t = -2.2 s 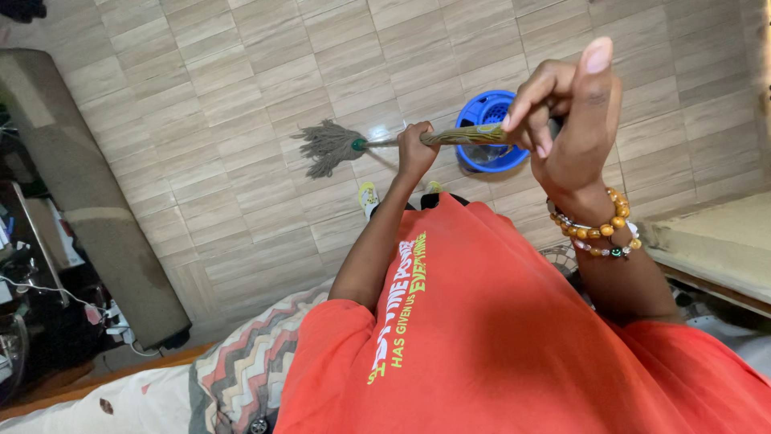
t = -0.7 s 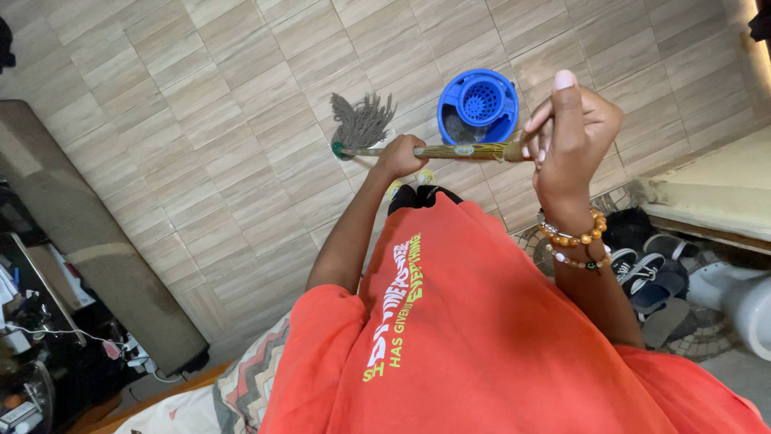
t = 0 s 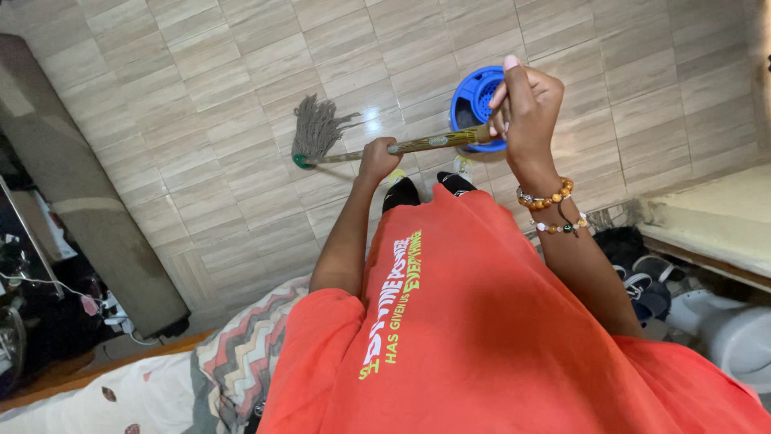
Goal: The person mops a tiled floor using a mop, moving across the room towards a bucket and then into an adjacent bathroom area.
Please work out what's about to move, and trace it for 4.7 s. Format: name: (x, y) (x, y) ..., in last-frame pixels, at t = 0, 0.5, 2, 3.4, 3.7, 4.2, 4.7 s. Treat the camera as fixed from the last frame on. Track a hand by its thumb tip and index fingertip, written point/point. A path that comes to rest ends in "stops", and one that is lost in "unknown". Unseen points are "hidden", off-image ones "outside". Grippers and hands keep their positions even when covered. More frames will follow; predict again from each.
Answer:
string mop with wooden handle: (388, 149) (446, 147) (527, 121) (500, 156) (551, 136) (582, 114) (610, 114)
left hand: (399, 150)/(396, 153) (448, 139)/(443, 146) (522, 116)/(517, 120) (493, 140)/(491, 143) (520, 119)/(516, 132) (531, 98)/(526, 107) (563, 96)/(552, 109)
right hand: (515, 59)/(500, 107) (615, 8)/(596, 78) outside/(739, 40) outside/(648, 3) outside/(762, 24) outside outside

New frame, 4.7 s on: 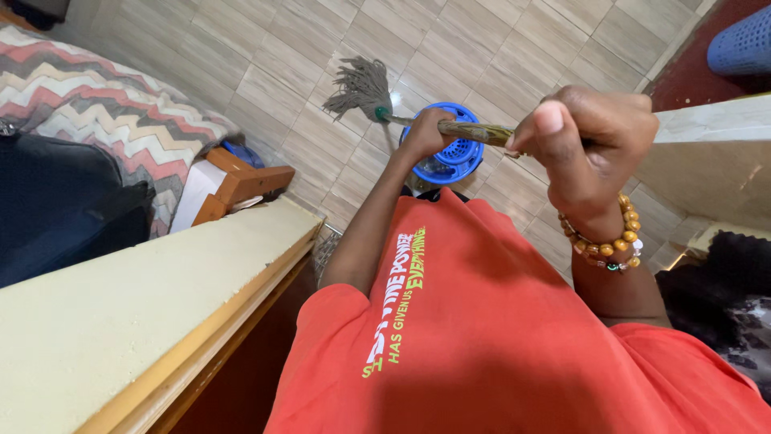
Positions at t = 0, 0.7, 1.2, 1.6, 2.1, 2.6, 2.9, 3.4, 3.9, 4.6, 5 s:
string mop with wooden handle: (438, 127) (391, 154) (363, 185) (366, 191) (424, 194) (454, 200) (459, 216) (436, 250) (428, 286) (442, 312) (390, 292)
left hand: (459, 132)/(445, 133) (411, 158)/(409, 154) (389, 177)/(385, 179) (391, 175)/(390, 175) (441, 168)/(435, 172) (449, 170)/(445, 175) (460, 185)/(452, 187) (443, 217)/(438, 217) (435, 238)/(433, 237) (442, 254)/(435, 256) (409, 278)/(409, 296)
right hand: (554, 102)/(529, 139) (520, 93)/(502, 137) (463, 105)/(460, 149) (449, 72)/(446, 120) (547, 155)/(537, 206) (533, 258)/(540, 282) (551, 251)/(556, 271) (539, 236)/(541, 264) (493, 298)/(510, 319) (457, 329)/(460, 344) (428, 269)/(420, 270)

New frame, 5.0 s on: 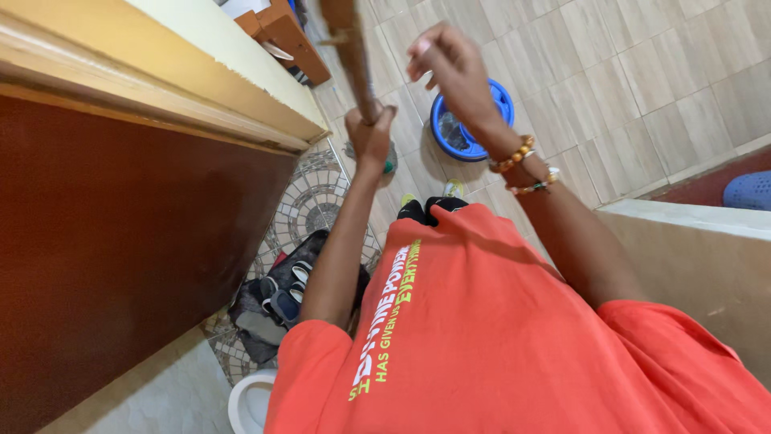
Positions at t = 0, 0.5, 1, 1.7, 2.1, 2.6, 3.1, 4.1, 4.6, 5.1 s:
string mop with wooden handle: (369, 111) (335, 106) (411, 123) (453, 113) (482, 64) (523, 42) (483, 37) (445, 38) (446, 22) outside
left hand: (392, 112)/(383, 125) (332, 57)/(322, 86) (279, 51)/(275, 109) (388, 54)/(360, 99) (311, 65)/(277, 72) outside outside (460, 6)/(434, 5) outside outside
right hand: (425, 46)/(417, 52) (365, 141)/(367, 113) (381, 136)/(398, 138) (386, 125)/(427, 131) (425, 69)/(447, 88) (457, 69)/(471, 83) (447, 58)/(458, 58) (427, 65)/(434, 60) (429, 70)/(435, 62) (418, 53)/(427, 51)

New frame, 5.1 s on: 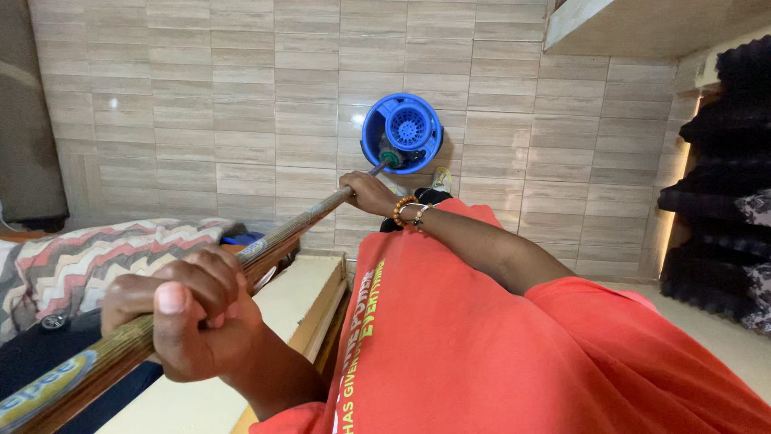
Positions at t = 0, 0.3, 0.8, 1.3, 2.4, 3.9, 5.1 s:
string mop with wooden handle: (337, 198) (333, 187) (318, 191) (325, 201) (372, 154) (362, 179) (373, 144)
blue mop bucket with wringer: (401, 133) (401, 133) (401, 133) (401, 133) (401, 133) (413, 136) (410, 87)
left hand: (176, 290)/(177, 308) (285, 184)/(281, 196) (243, 186)/(267, 223) (43, 397)/(140, 353) (218, 292)/(243, 278) (269, 306)/(235, 304) (305, 311)/(269, 306)
right hand: (345, 197)/(347, 190) (334, 188)/(342, 184) (310, 201)/(313, 184) (300, 206)/(315, 194) (370, 148)/(373, 142) (371, 172)/(363, 171) (373, 139)/(372, 137)

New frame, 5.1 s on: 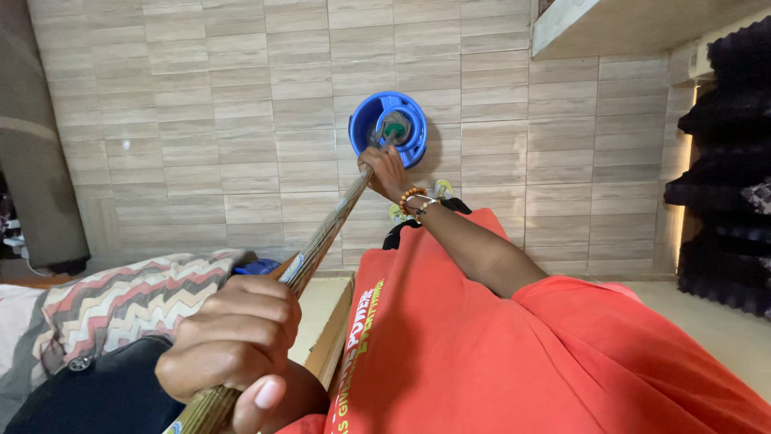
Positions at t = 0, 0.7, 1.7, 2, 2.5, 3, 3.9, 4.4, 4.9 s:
string mop with wooden handle: (358, 186) (356, 130) (347, 70) (348, 76) (331, 38) outside outside outside outside
blue mop bucket with wringer: (388, 130) (393, 81) (409, 32) (386, 70) stops
left hand: (280, 384)/(251, 377) (233, 264)/(254, 261) (233, 43)/(232, 97) (267, 90)/(260, 126) (240, 16)/(212, 52) outside outside outside outside
right hand: (365, 169)/(364, 168) (360, 129)/(357, 125) (339, 97)/(337, 96) (327, 99)/(331, 98) (321, 73)/(324, 73) (287, 42)/(287, 43) (273, 31)/(264, 23) (262, 0)/(282, 11) outside

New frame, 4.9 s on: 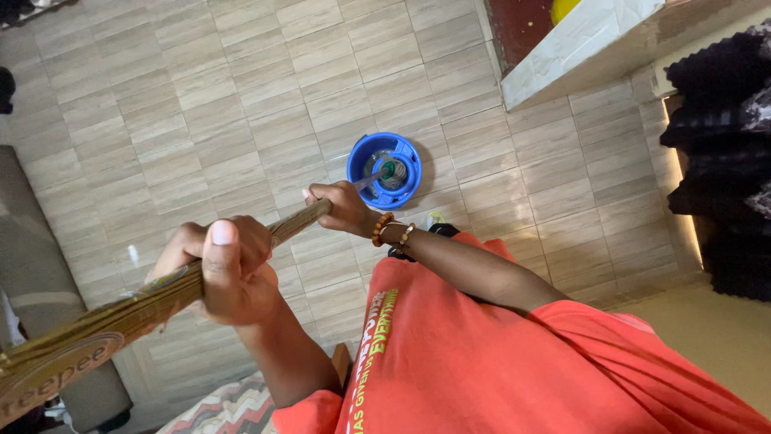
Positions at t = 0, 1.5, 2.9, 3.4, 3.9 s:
string mop with wooden handle: (316, 210) (312, 173) (324, 264) (342, 310) (443, 338)
left hand: (219, 227)/(218, 266) (239, 194)/(209, 214) (106, 375)/(93, 354) (352, 379)/(384, 370) (500, 395)/(508, 386)
right hand: (309, 202)/(318, 206) (305, 164)/(317, 176) (316, 240)/(331, 247) (315, 280)/(340, 289) (399, 305)/(424, 314)

